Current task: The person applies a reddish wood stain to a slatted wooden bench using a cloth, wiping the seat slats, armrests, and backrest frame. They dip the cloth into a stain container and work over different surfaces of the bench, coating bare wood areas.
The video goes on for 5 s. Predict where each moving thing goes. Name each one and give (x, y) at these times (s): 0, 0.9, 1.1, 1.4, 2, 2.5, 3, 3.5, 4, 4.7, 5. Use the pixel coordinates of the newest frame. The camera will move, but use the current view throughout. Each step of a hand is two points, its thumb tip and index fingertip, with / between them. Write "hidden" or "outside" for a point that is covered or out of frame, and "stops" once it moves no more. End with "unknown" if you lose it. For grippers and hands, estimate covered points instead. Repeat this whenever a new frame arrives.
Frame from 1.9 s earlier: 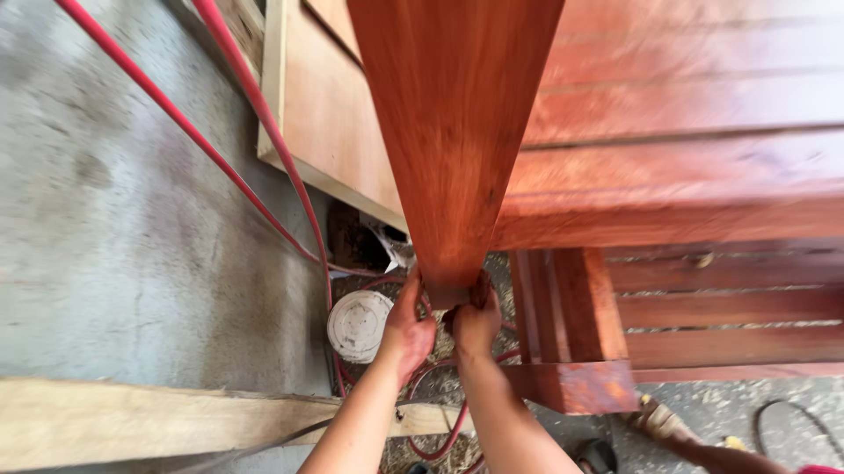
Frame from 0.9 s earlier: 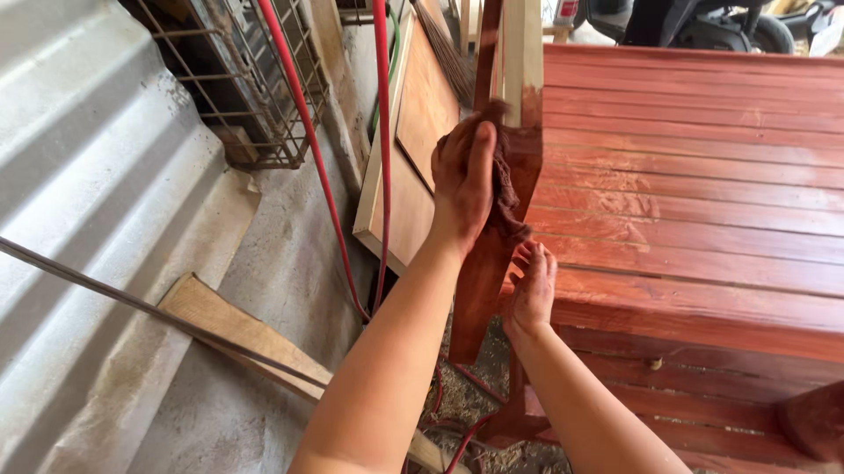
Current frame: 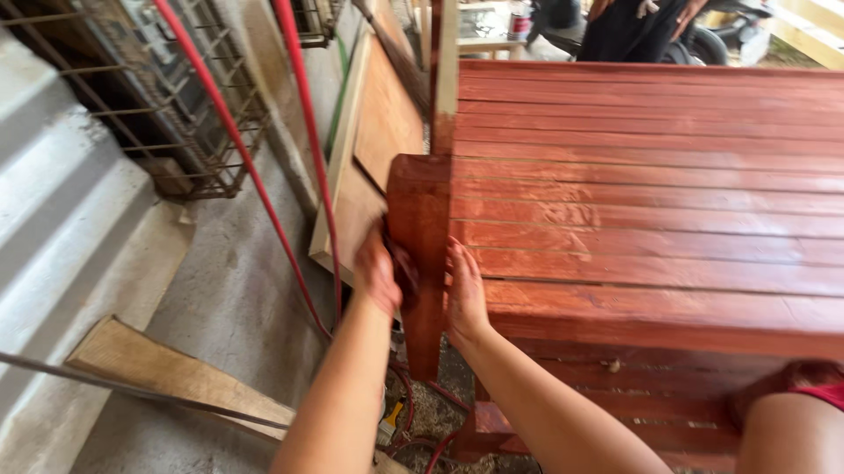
dark red stain-soaked cloth: (398, 263) (394, 303) (385, 237) (385, 233) (397, 285) (407, 297) (423, 305) (428, 289) (439, 334) (461, 348) (459, 376)
left hand: (376, 217)/(398, 214) (378, 245)/(405, 239) (357, 181)/(381, 171) (359, 178)/(375, 160) (382, 229)/(401, 227) (386, 247)/(402, 240) (402, 268)/(422, 265) (411, 254)/(434, 248) (432, 310)/(448, 301) (442, 332)/(450, 329) (446, 348)/(450, 350)
right hand: (456, 248)/(445, 236) (448, 248)/(431, 235) (446, 242)/(425, 229) (443, 248)/(434, 233) (455, 237)/(438, 217) (460, 247)/(442, 232) (481, 258)/(464, 242) (493, 264)/(475, 249) (494, 329)/(496, 313) (499, 338)/(489, 328) (499, 340)/(488, 332)

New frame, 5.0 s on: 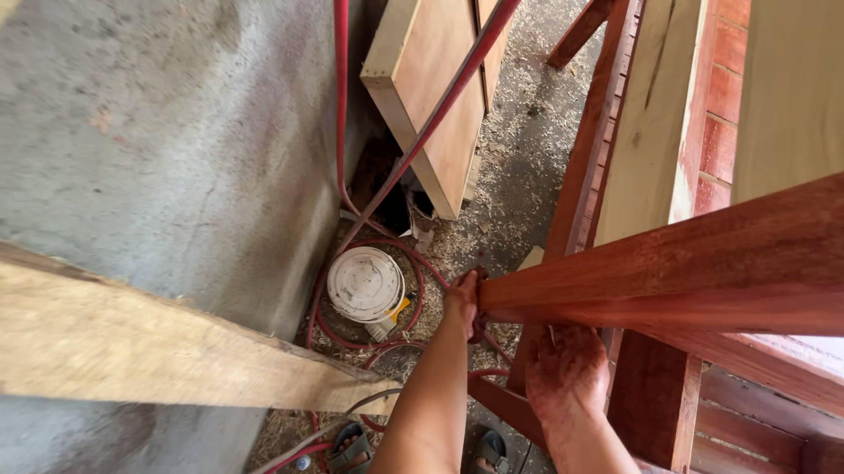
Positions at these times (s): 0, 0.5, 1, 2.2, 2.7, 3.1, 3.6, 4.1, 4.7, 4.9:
dark red stain-soaked cloth: (476, 303) (473, 295) (612, 242) outside (484, 255) (575, 151) (478, 261) outside outside outside
left hand: (474, 269)/(475, 269) (469, 276)/(464, 281) (641, 141)/(660, 152) outside (531, 176)/(529, 192) (653, 40)/(682, 75) (492, 168)/(508, 175) outside outside outside
right hand: (581, 323)/(563, 300) (578, 322)/(564, 308) (621, 264)/(583, 234) (840, 137)/(765, 103) (810, 201)/(688, 163) (749, 205)/(683, 159) outside/(764, 186) (757, 162)/(678, 128) outside outside

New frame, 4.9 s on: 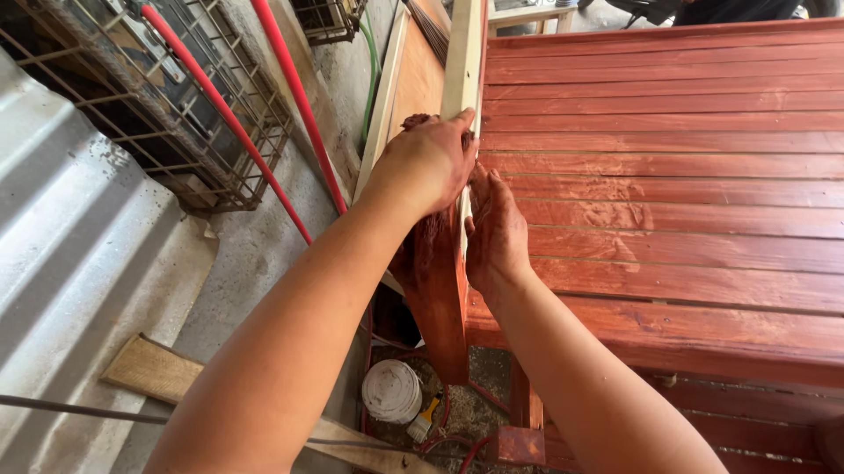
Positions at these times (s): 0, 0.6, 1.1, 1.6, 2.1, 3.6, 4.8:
dark red stain-soaked cloth: (433, 145) (450, 78) (432, 162) (549, 63) (677, 149) outside hidden
left hand: (474, 142)/(466, 110) (460, 42)/(459, 14) (452, 136)/(440, 111) outside/(567, 19) (702, 112)/(650, 125) outside outside
right hand: (497, 180)/(470, 167) (490, 143)/(472, 136) (459, 154)/(454, 126) (546, 132)/(493, 116) (694, 154)/(671, 133) outside outside

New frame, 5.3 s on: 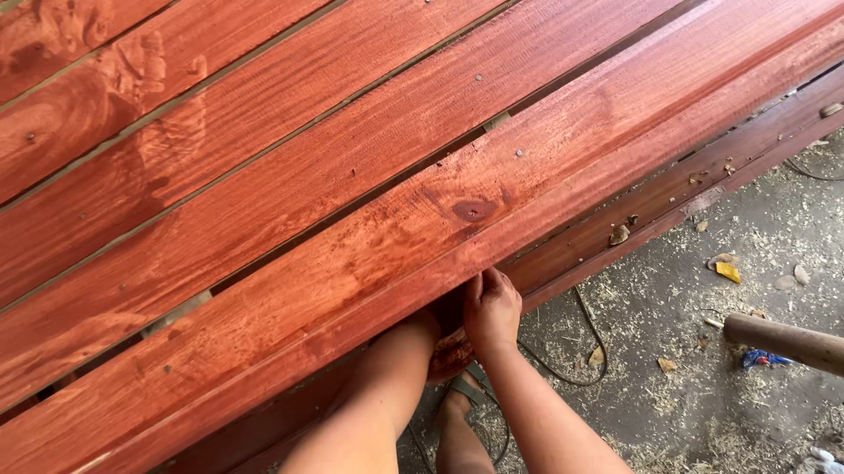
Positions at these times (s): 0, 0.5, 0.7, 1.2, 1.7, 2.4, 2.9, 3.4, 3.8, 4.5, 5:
dark red stain-soaked cloth: hidden hidden (441, 301) (442, 294) (431, 289) (444, 295) (451, 274) (456, 275) (451, 291) (308, 346) outside
left hand: (439, 311)/(440, 302) (437, 318)/(438, 311) (447, 316)/(453, 304) (437, 268)/(422, 246) (406, 260)/(434, 258) (442, 267)/(450, 255) (461, 260)/(445, 248) (449, 259)/(443, 246) (447, 257)/(455, 266) (311, 373)/(294, 315) outside
right hand: (475, 271)/(477, 266) (475, 264)/(490, 254) (459, 271)/(446, 270) (452, 279)/(441, 262) (447, 268)/(425, 275) (458, 257)/(433, 258) (465, 249)/(456, 243) (466, 261)/(472, 254) (462, 254)/(469, 248) (323, 394)/(305, 317) outside

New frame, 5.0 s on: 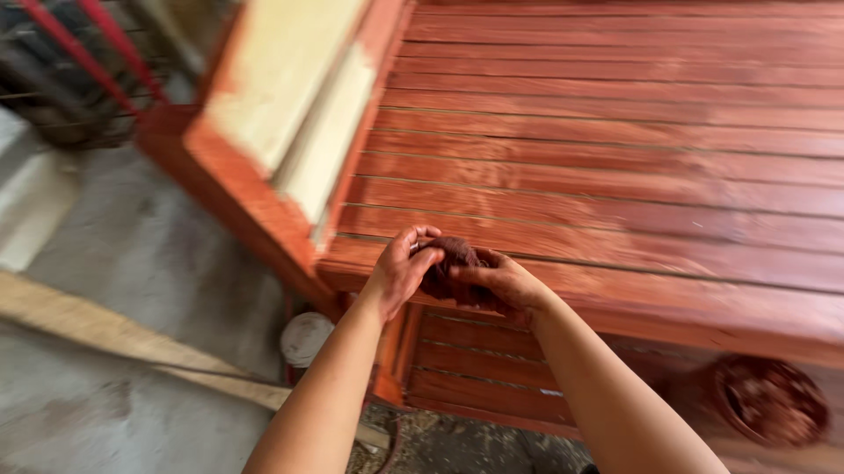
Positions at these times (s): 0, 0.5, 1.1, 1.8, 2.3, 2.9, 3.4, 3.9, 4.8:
dark red stain-soaked cloth: (451, 267) (388, 195) (312, 97) (340, 48) (288, 68) (294, 53) (311, 19) (356, 9) (292, 147)
left hand: (439, 250)/(441, 235) (359, 169)/(360, 153) (275, 107)/(253, 52) (276, 116)/(277, 71) (322, 148)/(304, 78) (323, 89)/(306, 46) (333, 54)/(323, 10) (374, 33)/outside (309, 188)/(315, 148)
right hand: (461, 269)/(453, 254) (394, 175)/(382, 166) (313, 94)/(319, 77) (338, 40)/(341, 22) (365, 74)/(335, 74) (366, 24)/(310, 63) (430, 202)/(444, 170) (451, 241)/(468, 210) (369, 178)/(366, 121)

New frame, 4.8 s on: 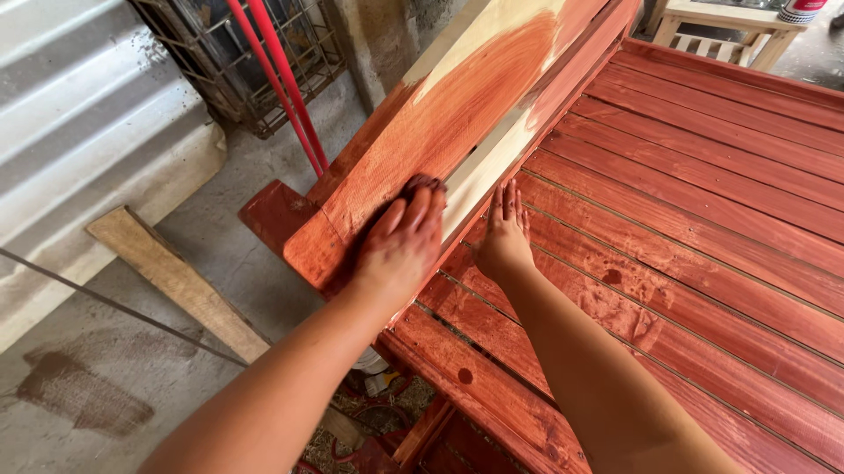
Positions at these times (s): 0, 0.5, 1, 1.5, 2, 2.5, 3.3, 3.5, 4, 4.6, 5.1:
dark red stain-soaked cloth: (415, 200) (437, 170) (530, 78) (525, 62) (411, 111) (437, 51) outside outside (463, 69) outside (503, 96)
left hand: (414, 248)/(437, 208) (452, 211)/(461, 173) (542, 111)/(545, 76) (540, 100)/(545, 66) (401, 145)/(419, 85) (452, 54)/outside outside outside (478, 113)/(485, 63) (578, 3)/outside (529, 132)/(523, 81)
right hand: (482, 241)/(506, 182) (492, 219)/(523, 160) (518, 303)/(559, 250) (515, 305)/(558, 245) (484, 282)/(518, 241) (509, 277)/(543, 244) (527, 296)/(565, 248) (530, 296)/(569, 243) (523, 286)/(563, 240) (521, 299)/(559, 251) (529, 287)/(560, 249)

